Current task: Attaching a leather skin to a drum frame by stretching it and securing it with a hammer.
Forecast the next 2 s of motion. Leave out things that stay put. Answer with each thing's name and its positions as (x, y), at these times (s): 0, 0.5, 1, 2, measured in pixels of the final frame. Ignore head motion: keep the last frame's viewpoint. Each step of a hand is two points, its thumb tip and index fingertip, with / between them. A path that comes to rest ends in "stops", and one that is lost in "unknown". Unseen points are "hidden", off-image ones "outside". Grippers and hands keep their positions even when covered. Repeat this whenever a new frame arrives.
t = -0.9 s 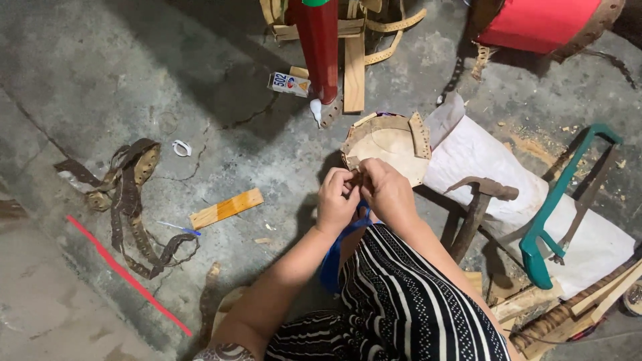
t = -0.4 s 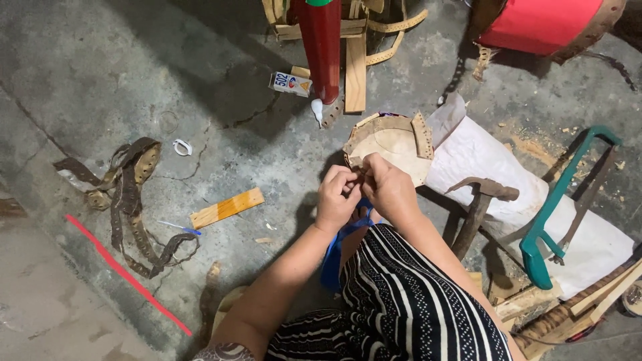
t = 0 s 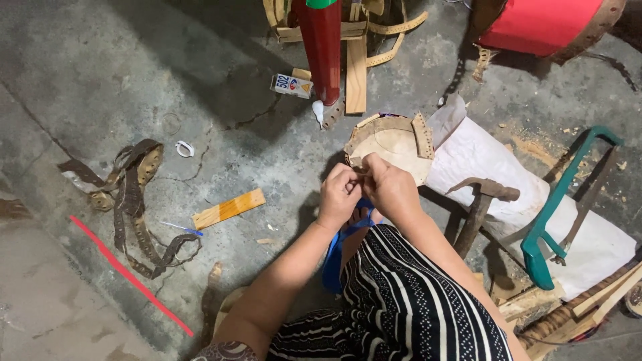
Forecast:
small drum with leather skin: (389, 151) (385, 153) (375, 168) (375, 168)
left hand: (360, 183)/(359, 182) (362, 178)/(358, 179) (359, 125)/(348, 130) (431, 94)/(426, 96)
right hand: (368, 183)/(367, 168) (454, 202)/(472, 193) (438, 199)/(442, 190) (380, 233)/(368, 208)

